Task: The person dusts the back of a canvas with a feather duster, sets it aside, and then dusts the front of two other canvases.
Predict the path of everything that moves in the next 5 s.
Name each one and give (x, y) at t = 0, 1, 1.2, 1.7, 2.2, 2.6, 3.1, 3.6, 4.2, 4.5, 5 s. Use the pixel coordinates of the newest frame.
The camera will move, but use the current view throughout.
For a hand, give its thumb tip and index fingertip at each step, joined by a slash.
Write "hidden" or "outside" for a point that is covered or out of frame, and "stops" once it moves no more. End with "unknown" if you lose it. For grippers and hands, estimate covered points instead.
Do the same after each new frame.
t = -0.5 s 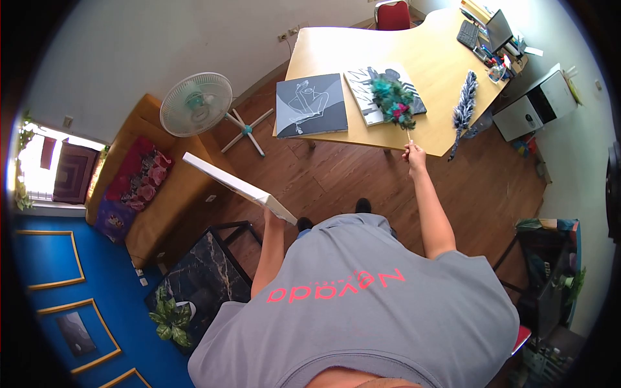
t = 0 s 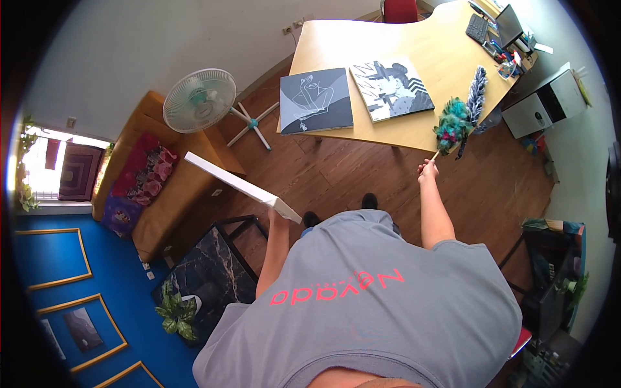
white-bordered black face profile canvas: (244, 187) (245, 184) (251, 178) (274, 174) (301, 201) (313, 174) (314, 156) (295, 175) (300, 151) (314, 114) (317, 88)
left hand: (274, 200)/(280, 203) (267, 204)/(279, 201) (269, 200)/(282, 200) (277, 196)/(294, 204) (293, 206)/(305, 214) (285, 206)/(298, 193) (245, 167)/(270, 159) (251, 182)/(264, 179) (265, 155)/(269, 150) (281, 119)/(283, 115) (287, 92)/(287, 89)
right hand: (433, 158)/(425, 158) (376, 167)/(377, 166) (333, 161)/(329, 134) (298, 171)/(265, 171) (309, 181)/(291, 155) (344, 154)/(348, 138) (363, 141)/(359, 146) (341, 170)/(338, 178) (345, 154)/(344, 156) (354, 113)/(354, 115) (354, 89)/(355, 91)

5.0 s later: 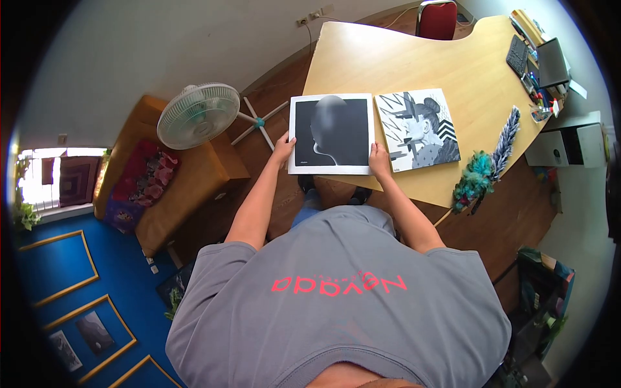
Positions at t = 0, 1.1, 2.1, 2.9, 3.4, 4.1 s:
green feather duster: (474, 180) (474, 180) (474, 180) (474, 180) (467, 171) (419, 132)
white-bordered black face profile canvas: (331, 134) (350, 116) stops
gray geometric woman portrait canvas: (418, 129) (418, 129) (406, 115) (305, 137) (316, 150) (310, 195)
left hand: (296, 136)/(296, 130) (387, 139)/(380, 130) (403, 116)/(390, 109) (305, 123)/(329, 120) (356, 123)/(377, 126) (306, 228)/(328, 218)
right hand: (374, 141)/(374, 140) (434, 147)/(443, 149) (436, 144)/(437, 157) (367, 148)/(363, 151) (451, 193)/(460, 198) (409, 212)/(404, 220)

